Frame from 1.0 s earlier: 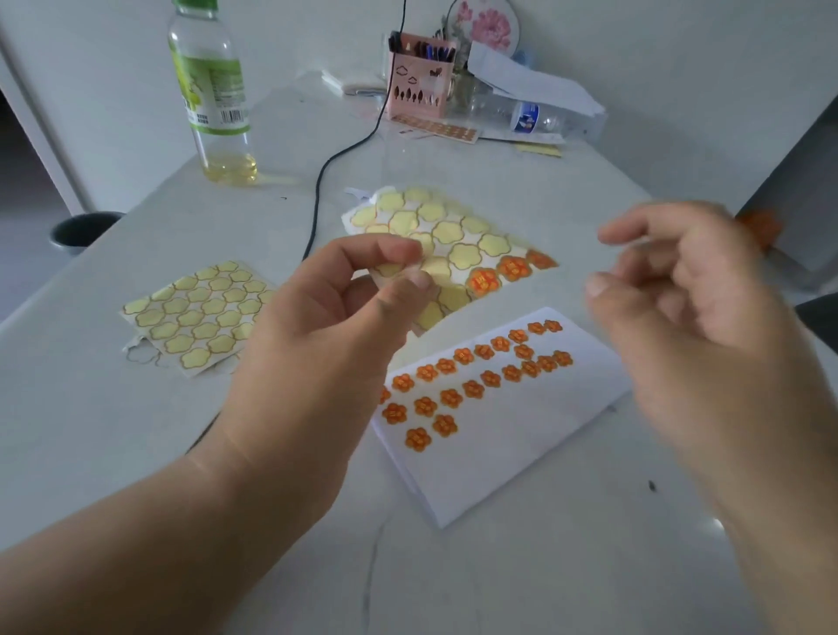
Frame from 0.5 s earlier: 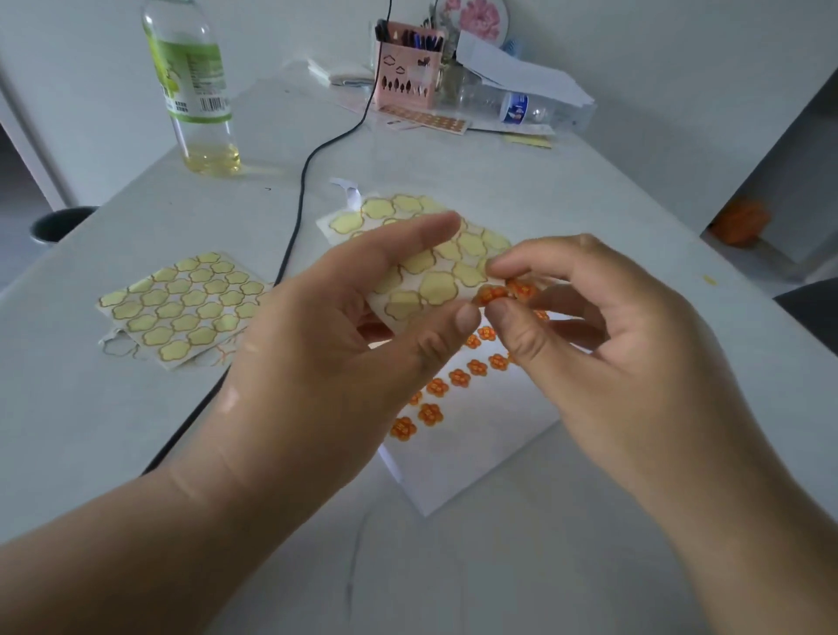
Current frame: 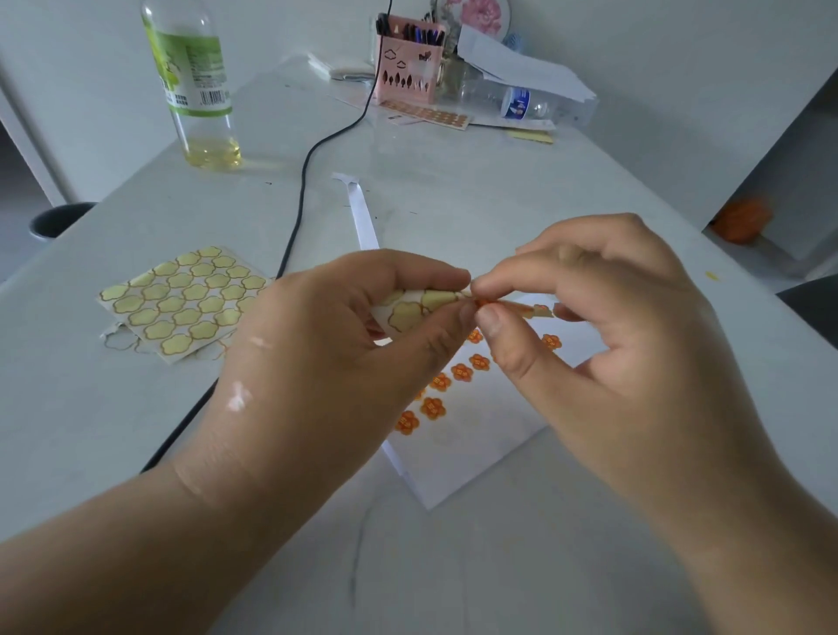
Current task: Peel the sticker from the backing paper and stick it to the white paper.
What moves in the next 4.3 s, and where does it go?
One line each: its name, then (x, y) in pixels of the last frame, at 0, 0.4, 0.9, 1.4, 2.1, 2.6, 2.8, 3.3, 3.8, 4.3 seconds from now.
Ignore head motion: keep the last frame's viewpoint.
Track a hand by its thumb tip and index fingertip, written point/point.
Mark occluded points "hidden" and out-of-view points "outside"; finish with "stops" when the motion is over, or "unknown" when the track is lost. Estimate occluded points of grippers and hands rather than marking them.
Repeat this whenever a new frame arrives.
yellow sticker backing sheet: (439, 305) (436, 304) (436, 337) (417, 297) (423, 298) (410, 261) (415, 268) (413, 303) (447, 342) (411, 301)
orange flower sticker: (482, 301) (482, 301) (483, 317) (484, 333) (466, 375) (455, 403) stops
orange flower sticker: hidden hidden hidden hidden hidden (485, 290) (497, 292) (482, 302) (474, 308) (478, 303)
orange flower sticker: hidden hidden hidden hidden hidden hidden (532, 285) (519, 297) (523, 313) hidden
left hand: (482, 305)/(477, 279) (477, 301)/(467, 290) (464, 267)/(466, 261) (395, 251)/(414, 265) (395, 254)/(411, 265) (437, 266)/(453, 212) (479, 285)/(463, 224) (476, 278)/(469, 290) (457, 283)/(458, 281) (478, 275)/(475, 288)
right hand: (496, 306)/(481, 286) (495, 307)/(491, 256) (497, 291)/(482, 290) (491, 324)/(484, 308) (436, 398)/(438, 361) (517, 273)/(507, 219) (491, 292)/(497, 245) (498, 300)/(492, 265) (496, 292)/(492, 273) (487, 295)/(478, 299)

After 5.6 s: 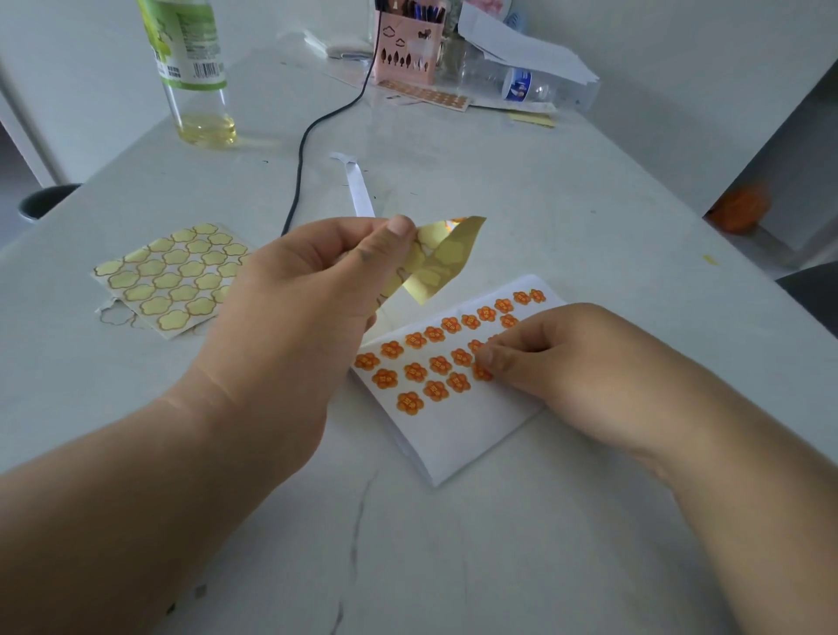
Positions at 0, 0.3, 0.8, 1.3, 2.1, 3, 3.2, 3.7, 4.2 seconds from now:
yellow sticker backing sheet: (426, 259) (428, 261) (419, 246) (406, 223) (408, 215) (395, 232) stops
orange flower sticker: hidden hidden (484, 234) (521, 248) (512, 281) (501, 362) (499, 362) hidden hidden
left hand: (405, 208)/(413, 226) (407, 211)/(417, 226) (428, 215)/(427, 222) (494, 245)/(479, 228) (473, 275)/(477, 257) (407, 222)/(404, 212) (409, 222)/(406, 213) (413, 227)/(409, 225) (403, 230)/(401, 225)
right hand: (470, 341)/(463, 354) (464, 355)/(466, 365) (533, 268)/(531, 253) (510, 262)/(514, 218) (494, 295)/(502, 276) (487, 337)/(482, 360) (486, 333)/(479, 349) (488, 353)/(500, 362) (490, 347)/(508, 350)

